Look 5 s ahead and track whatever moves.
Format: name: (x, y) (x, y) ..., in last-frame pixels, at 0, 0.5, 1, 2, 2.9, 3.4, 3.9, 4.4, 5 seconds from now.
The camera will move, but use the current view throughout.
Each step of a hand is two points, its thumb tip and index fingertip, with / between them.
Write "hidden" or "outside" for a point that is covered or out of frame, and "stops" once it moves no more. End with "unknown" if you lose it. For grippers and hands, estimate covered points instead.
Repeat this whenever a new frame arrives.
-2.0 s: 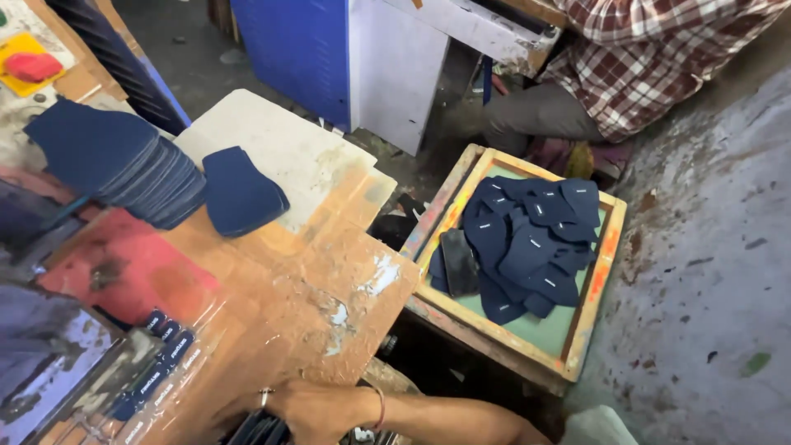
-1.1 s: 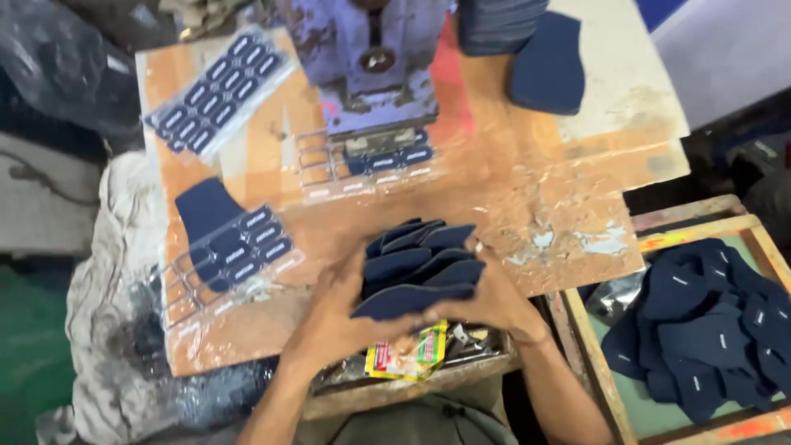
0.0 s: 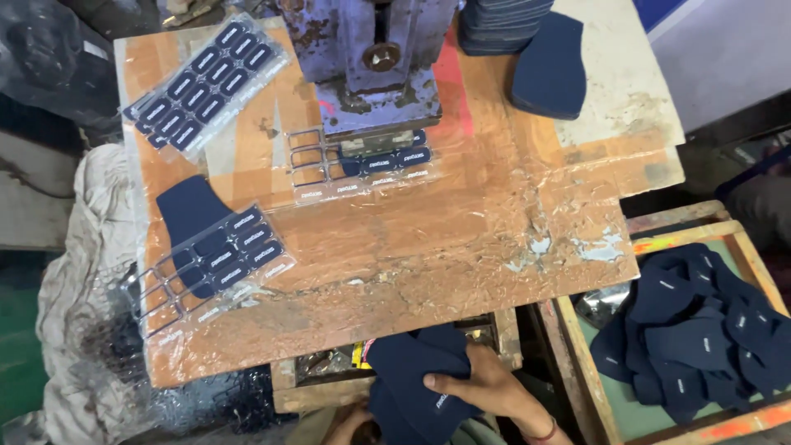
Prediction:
bunch of navy fabric pieces: (418, 381) (399, 364) stops
clear plastic sheet of navy labels: (213, 272) (213, 272) (213, 272) (356, 280) (499, 203) (529, 215) (536, 214) stops
clear plastic sheet of navy labels: (361, 164) (361, 164) (361, 164) (361, 164) (361, 164) (362, 166) (224, 280) (176, 308) (204, 299)
navy fabric piece: (200, 230) (200, 230) (200, 230) (340, 232) (294, 292) (239, 343) stops
navy fabric piece: (371, 161) (371, 161) (371, 161) (371, 161) (371, 161) (363, 155) (180, 226) (174, 245) (191, 261)
navy fabric piece: (550, 68) (550, 68) (550, 68) (550, 68) (550, 68) (550, 68) (547, 64) (389, 183) (374, 152)
left hand: (368, 406)/(372, 388) (366, 424)/(390, 398) (347, 407)/(366, 399) (319, 265)/(264, 222) (324, 307)/(308, 250) (368, 157)/(345, 106) (219, 277)/(152, 199) (298, 242)/(250, 189) (370, 213)/(359, 171)
right hand: (431, 383)/(431, 342) (411, 337)/(434, 307) (459, 347)/(474, 319) (392, 249)/(384, 235) (557, 211)/(571, 190) (587, 204)/(608, 179) (559, 115)/(562, 95) (398, 282)/(409, 218) (400, 228)/(400, 177)

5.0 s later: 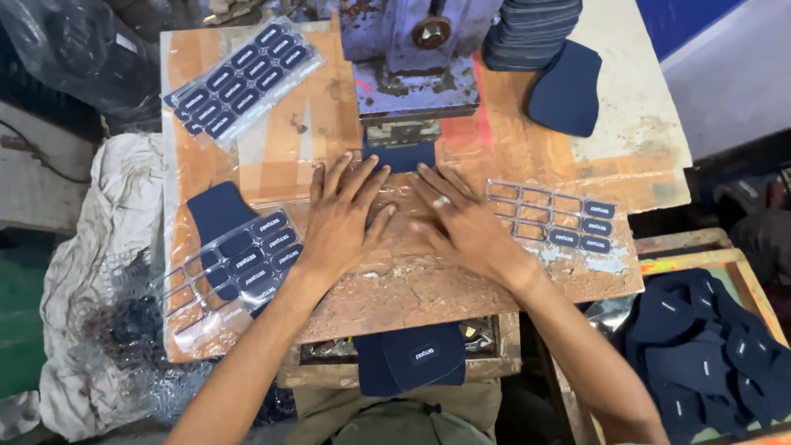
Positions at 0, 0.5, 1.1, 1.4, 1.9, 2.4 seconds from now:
clear plastic sheet of navy labels: (549, 219) (581, 261) (373, 161) (376, 147) stops
right hand: (419, 227)/(424, 179) (623, 264)/(629, 253) (437, 160)/(441, 129) (436, 158)/(447, 130) stops

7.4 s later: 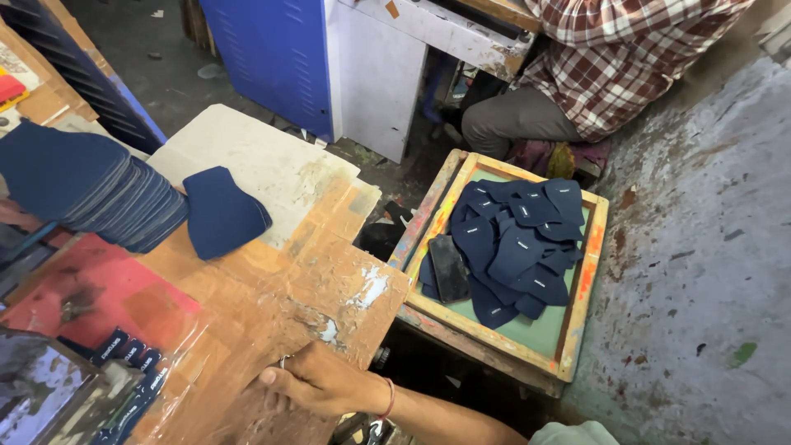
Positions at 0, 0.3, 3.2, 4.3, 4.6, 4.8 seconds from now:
clear plastic sheet of navy labels: (126, 383) (126, 383) (126, 383) (126, 383) (126, 383) (114, 414)
clear plastic sheet of navy labels: hidden hidden hidden (254, 373) (244, 375) (268, 352)
navy fabric piece: (130, 402) (130, 402) (130, 402) (130, 402) (130, 402) (104, 433)
right hand: (266, 376)/(259, 395) (270, 376)/(270, 378) unknown

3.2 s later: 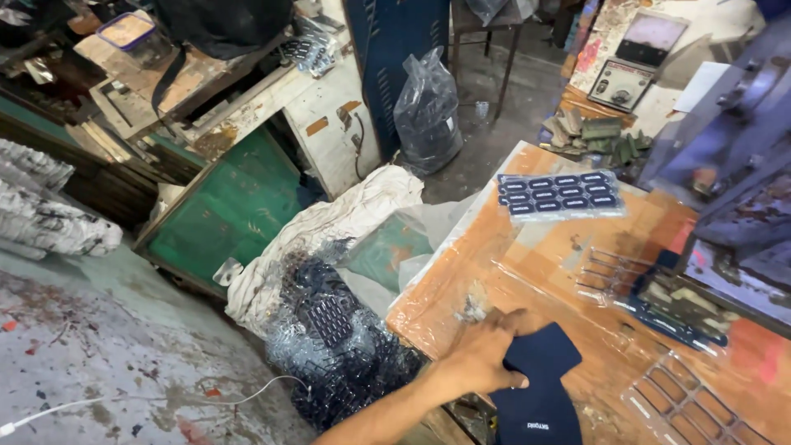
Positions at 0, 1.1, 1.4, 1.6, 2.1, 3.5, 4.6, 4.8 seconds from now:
clear plastic sheet of navy labels: (643, 294) (643, 294) (643, 294) (625, 304) (509, 335) (477, 297) stops
clear plastic sheet of navy labels: hidden outside outside outside outside outside (639, 301) (638, 306)
navy fabric piece: (539, 389) (487, 439) (495, 438) stops
navy fabric piece: (667, 309) (667, 309) (667, 309) (639, 313) (545, 334) (491, 284) stops
navy fabric piece: outside outside outside outside outside (656, 331) (666, 332) (666, 334)
left hand: (521, 380)/(524, 314) (413, 403)/(404, 370) unknown

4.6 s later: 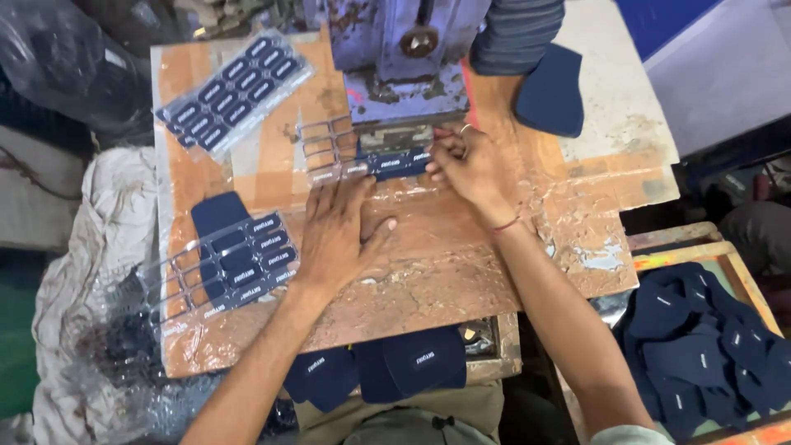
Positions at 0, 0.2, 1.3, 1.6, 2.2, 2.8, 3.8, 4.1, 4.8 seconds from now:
clear plastic sheet of navy labels: (222, 269) (222, 269) (222, 269) (176, 295) (357, 282) (493, 264) (521, 241) (546, 236) (546, 236)
clear plastic sheet of navy labels: (365, 151) (368, 155) (376, 150) (370, 153) (370, 153) (370, 153) (370, 153) (400, 171) (237, 269)
navy fabric piece: (230, 245) (230, 245) (230, 245) (163, 267) (345, 240) (347, 248) (317, 383) stops
navy fabric piece: (393, 163) (392, 166) (398, 160) (393, 168) (393, 168) (393, 168) (393, 168) (408, 177) (233, 235)
navy fabric piece: (550, 91) (550, 91) (550, 91) (550, 91) (550, 91) (550, 91) (550, 91) (550, 91) (417, 211)
left hand: (391, 224)/(370, 178) (388, 220)/(364, 174) (386, 227)/(366, 175) (189, 306)/(150, 273) (338, 244)/(294, 198) (394, 280)/(387, 230) (371, 216)/(307, 147) (371, 202)/(380, 165) (300, 289)/(261, 233)
right hand: (437, 150)/(435, 132) (433, 154)/(436, 142) (446, 161)/(444, 144) (492, 231)/(490, 213) (400, 234)/(392, 224) (547, 246)/(547, 247) (590, 222)/(592, 213) (577, 165)/(599, 129) (425, 303)/(437, 246)

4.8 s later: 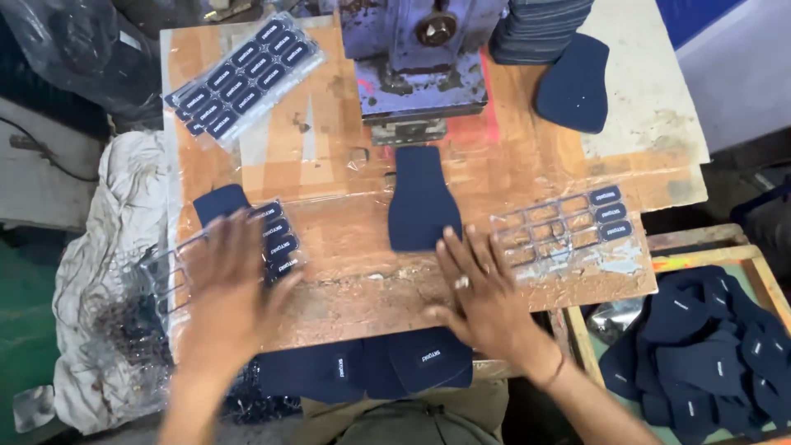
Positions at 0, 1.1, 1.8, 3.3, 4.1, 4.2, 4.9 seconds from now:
clear plastic sheet of navy labels: (559, 230) (565, 279) (349, 179) (357, 179) stops
clear plastic sheet of navy labels: (235, 257) (221, 265) (221, 265) (157, 283) (341, 401) (416, 330) (505, 190)
navy fabric piece: (230, 222) (227, 241) (227, 241) (118, 265) (359, 255) (361, 250) (309, 366)
navy fabric piece: (423, 200) (404, 158) (396, 165) (405, 163) stops
left hand: (300, 279)/(260, 220) (395, 215)/(382, 173) (374, 200)/(376, 172) (183, 299)/(151, 279) (372, 230)/(374, 236) (386, 253)/(377, 235) (344, 360)/(323, 338)
right hand: (428, 297)/(443, 238) (630, 281)/(622, 273) (418, 181)/(423, 156) (485, 255)/(478, 220) (432, 379)/(420, 378) (487, 319)/(478, 313) (563, 220)/(567, 220)

